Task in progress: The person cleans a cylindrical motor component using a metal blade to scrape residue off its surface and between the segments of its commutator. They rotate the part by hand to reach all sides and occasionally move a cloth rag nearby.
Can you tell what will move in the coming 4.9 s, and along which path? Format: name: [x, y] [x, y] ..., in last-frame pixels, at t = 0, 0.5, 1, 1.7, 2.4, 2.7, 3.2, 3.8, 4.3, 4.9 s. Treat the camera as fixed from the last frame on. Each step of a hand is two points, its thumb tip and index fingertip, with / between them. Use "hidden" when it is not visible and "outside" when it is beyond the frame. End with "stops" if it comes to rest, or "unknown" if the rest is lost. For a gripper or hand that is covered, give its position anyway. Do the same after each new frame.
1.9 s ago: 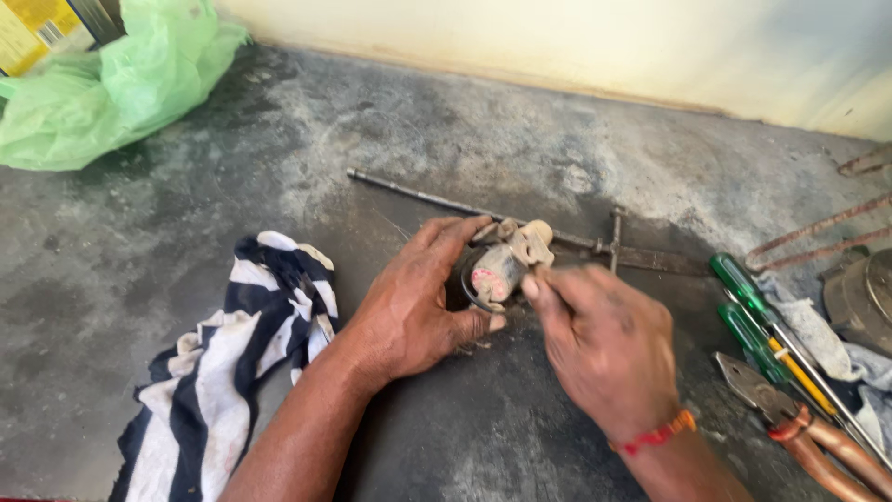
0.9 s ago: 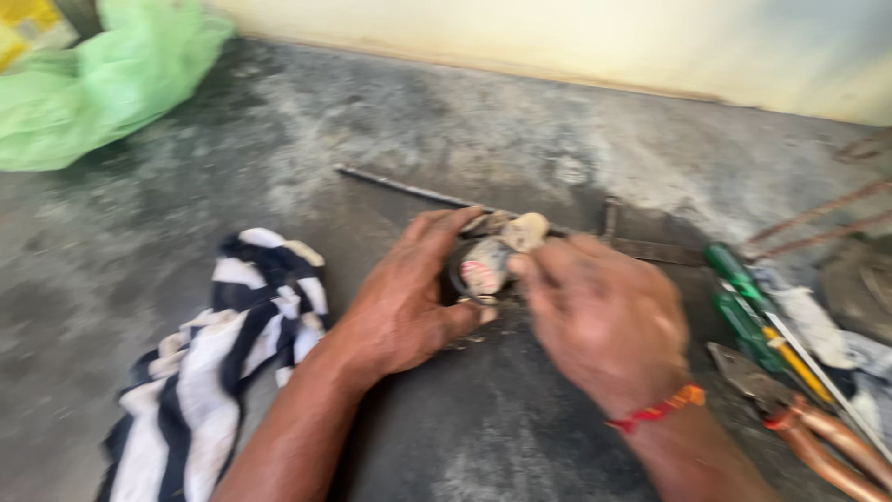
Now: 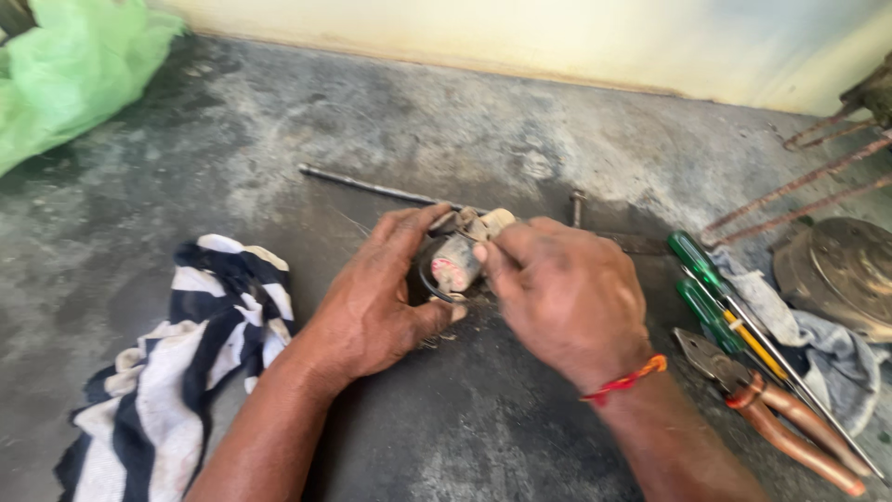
cylindrical motor component: [461, 254] [465, 251] [464, 250] [469, 255] [464, 250] [466, 247] [470, 245] [469, 238] [472, 240] [476, 239]
flat metal blade: [470, 236] hidden hidden [516, 247] [474, 258] [470, 261] [538, 225] [545, 247] [536, 248] [582, 270]
left hand: [457, 318]/[443, 203] [451, 319]/[442, 202] [456, 323]/[440, 206] [460, 324]/[439, 206] [458, 335]/[440, 202] [456, 329]/[440, 200] [470, 325]/[437, 212] [481, 307]/[415, 207] [496, 340]/[427, 211] [496, 364]/[435, 212]
right hand: [483, 262]/[505, 276] [481, 268]/[498, 273] [480, 273]/[493, 269] [524, 263]/[521, 234] [486, 282]/[480, 243] [480, 283]/[473, 247] [528, 258]/[534, 238] [501, 265]/[515, 223] [500, 264]/[512, 238] [588, 218]/[556, 221]

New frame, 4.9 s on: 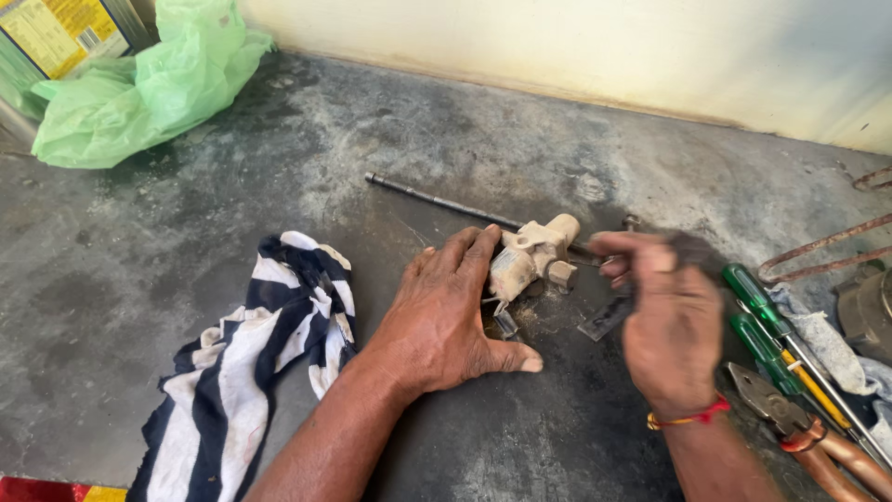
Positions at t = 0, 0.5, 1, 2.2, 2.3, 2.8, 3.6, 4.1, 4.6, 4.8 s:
flat metal blade: [634, 296] [688, 273] [635, 250] [618, 256] [627, 232] [617, 248] [615, 246] [613, 242] [619, 238] [612, 244]
left hand: [542, 380]/[489, 229] [532, 382]/[490, 225] [527, 380]/[496, 224] [525, 377]/[495, 225] stops
right hand: [644, 245]/[610, 246] [629, 269]/[634, 246] [586, 251]/[595, 238] [567, 252]/[569, 242] [572, 248]/[573, 241] [564, 247]/[568, 237] [562, 239]/[562, 232] [555, 244]/[557, 236] [558, 252]/[560, 244] [562, 252]/[564, 246]

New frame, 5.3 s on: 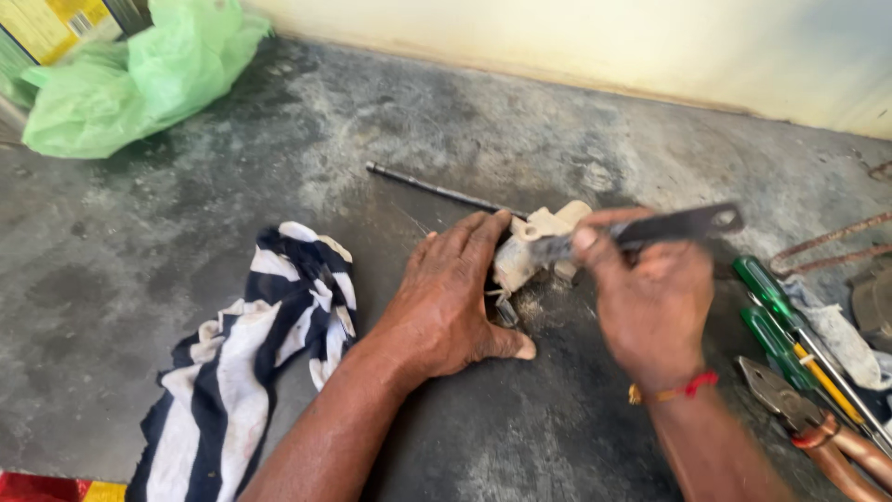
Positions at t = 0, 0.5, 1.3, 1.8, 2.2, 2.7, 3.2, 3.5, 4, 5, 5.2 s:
flat metal blade: [637, 233] [638, 233] [624, 237] [616, 246] [546, 358] [542, 344] [548, 322] [542, 316] [558, 343] [572, 332] [558, 313]
right hand: [578, 233]/[583, 224] [584, 232]/[585, 227] [575, 232]/[577, 227] [566, 250]/[571, 239] [528, 333]/[522, 294] [526, 322]/[517, 283] [524, 322]/[515, 287] [525, 323]/[514, 281] [522, 318]/[522, 281] [545, 312]/[537, 285] [537, 305]/[523, 271]

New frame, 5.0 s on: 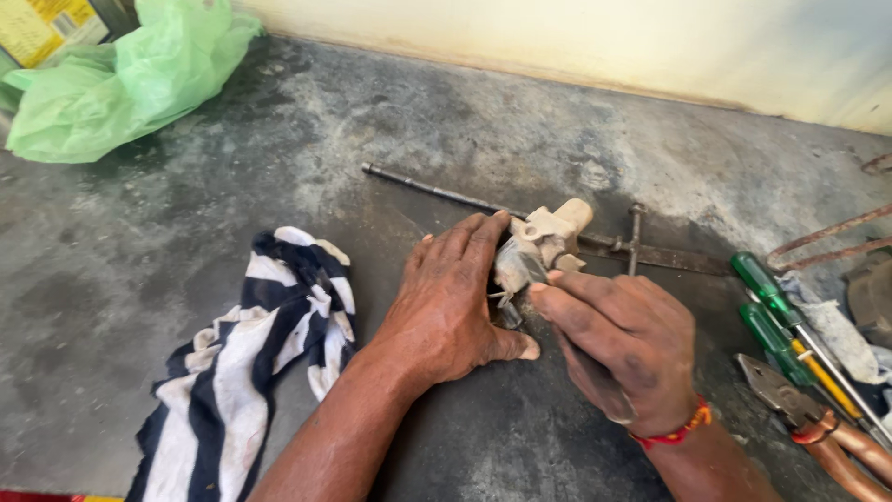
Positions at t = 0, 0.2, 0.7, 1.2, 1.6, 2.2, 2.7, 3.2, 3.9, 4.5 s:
flat metal blade: [573, 337] [558, 318] [559, 316] [563, 322] [572, 337] [588, 355] [631, 297] [629, 320] [606, 324] [592, 344]
right hand: [545, 317]/[538, 291] [537, 310]/[523, 275] [534, 303]/[526, 277] [539, 313]/[528, 282] [543, 319]/[536, 293] [541, 317]/[545, 297] [576, 283]/[584, 270] [564, 290]/[581, 273] [558, 283]/[560, 281] [549, 295]/[560, 284]

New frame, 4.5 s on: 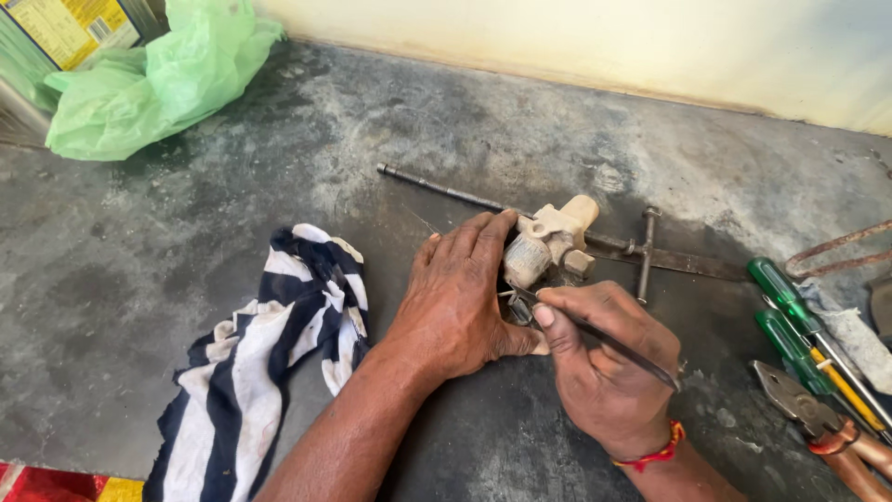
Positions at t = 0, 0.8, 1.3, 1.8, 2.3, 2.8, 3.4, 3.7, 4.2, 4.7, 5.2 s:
flat metal blade: [598, 336] [636, 300] [576, 327] [640, 281] [601, 276] [646, 204] [617, 225] [596, 239] [648, 218] [634, 228] [622, 237]
right hand: [555, 287]/[567, 276] [551, 276]/[564, 269] [537, 296]/[548, 279] [558, 267]/[561, 257] [556, 265]/[555, 258] [586, 225]/[591, 212] [564, 229]/[577, 234] [546, 254]/[562, 254] [579, 248]/[584, 250] [567, 246]/[578, 247] [554, 252]/[564, 246]

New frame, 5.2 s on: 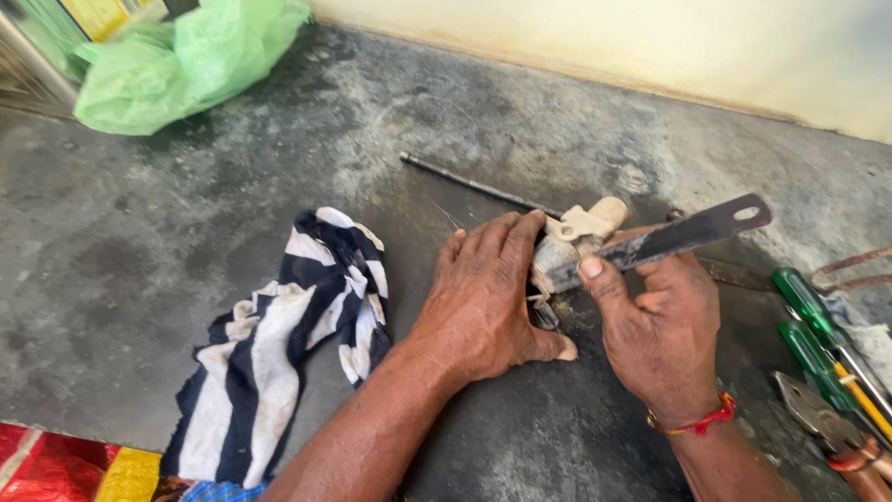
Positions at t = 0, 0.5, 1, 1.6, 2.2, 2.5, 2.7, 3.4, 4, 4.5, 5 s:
cylindrical motor component: [571, 243] [571, 238] [567, 237] [567, 240] [568, 238] [571, 237] [569, 239] [567, 239] [559, 242] [551, 238] [544, 248]
flat metal blade: [658, 244] [665, 235] [638, 224] [650, 216] [655, 226] [684, 219] [651, 242] [669, 221] [649, 209] [634, 188] [623, 200]
left hand: [570, 366]/[535, 208] [570, 363]/[534, 209] [568, 364]/[534, 206] [566, 358]/[529, 208] [570, 362]/[532, 205] [568, 362]/[533, 207] [568, 361]/[532, 208] [567, 359]/[531, 206] [561, 355]/[529, 206] [554, 344]/[522, 204] [555, 349]/[524, 207]
right hand: [585, 256]/[595, 250] [588, 250]/[599, 242] [558, 260]/[574, 261] [572, 239]/[588, 240] [589, 248]/[590, 250] [597, 237]/[602, 244] [588, 261]/[599, 262] [597, 243]/[606, 241] [586, 231]/[597, 231] [570, 226]/[581, 229] [560, 228]/[569, 227]

